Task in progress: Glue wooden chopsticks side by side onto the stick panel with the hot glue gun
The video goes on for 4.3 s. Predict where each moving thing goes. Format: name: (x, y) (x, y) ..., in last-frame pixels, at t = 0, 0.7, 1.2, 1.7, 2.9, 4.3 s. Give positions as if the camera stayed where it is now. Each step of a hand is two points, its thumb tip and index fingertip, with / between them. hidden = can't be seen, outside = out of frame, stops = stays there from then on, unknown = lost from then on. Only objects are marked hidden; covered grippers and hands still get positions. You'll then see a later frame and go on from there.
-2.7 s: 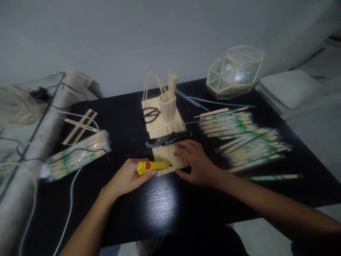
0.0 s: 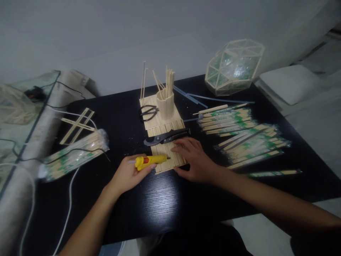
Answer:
yellow hot glue gun: (149, 161) (150, 165) (148, 158) (150, 163) (151, 166) (145, 153)
left hand: (155, 163)/(148, 169) (157, 168)/(148, 174) (154, 161)/(148, 166) (157, 166)/(148, 172) (157, 169)/(150, 174) (153, 156)/(150, 167)

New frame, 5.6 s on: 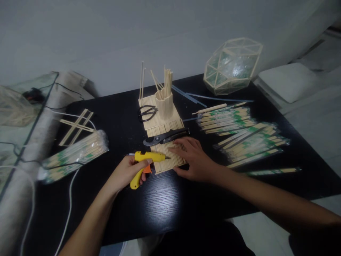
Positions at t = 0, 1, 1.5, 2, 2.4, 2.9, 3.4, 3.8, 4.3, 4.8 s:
yellow hot glue gun: (147, 159) (148, 160) (148, 160) (134, 157) (144, 160) stops
left hand: (153, 161)/(147, 173) (155, 164)/(147, 174) (154, 164)/(146, 174) (148, 161)/(144, 163) (151, 161)/(151, 163) (152, 160)/(151, 164) (152, 162)/(150, 166) (150, 161)/(150, 164) stops
right hand: (175, 168)/(168, 150) (175, 168)/(168, 150) (175, 168)/(168, 150) (175, 167)/(172, 155) (175, 167)/(172, 157) stops

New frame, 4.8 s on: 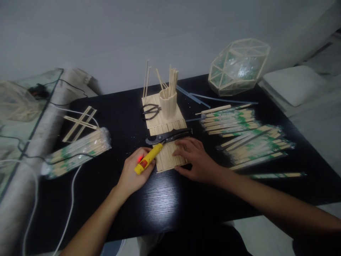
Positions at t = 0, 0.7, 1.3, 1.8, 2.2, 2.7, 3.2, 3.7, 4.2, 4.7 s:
right hand: (177, 166)/(174, 157) (176, 167)/(170, 153) (176, 166)/(170, 153) (176, 166)/(170, 153) (175, 163)/(170, 153) (176, 159)/(170, 153) (176, 160)/(170, 153) (176, 160)/(168, 151) (177, 159)/(172, 149) (177, 160)/(173, 153)

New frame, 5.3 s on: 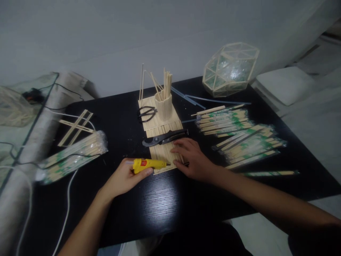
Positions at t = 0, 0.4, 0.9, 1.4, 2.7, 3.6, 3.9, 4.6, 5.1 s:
left hand: (151, 169)/(146, 176) (154, 170)/(151, 177) (154, 170)/(150, 177) (154, 167)/(150, 173) (154, 163)/(150, 167) (155, 169)/(151, 174) stops
right hand: (175, 161)/(171, 154) (175, 161)/(171, 154) (175, 161)/(171, 154) (174, 161)/(171, 154) (175, 160)/(171, 154) (176, 167)/(170, 154) stops

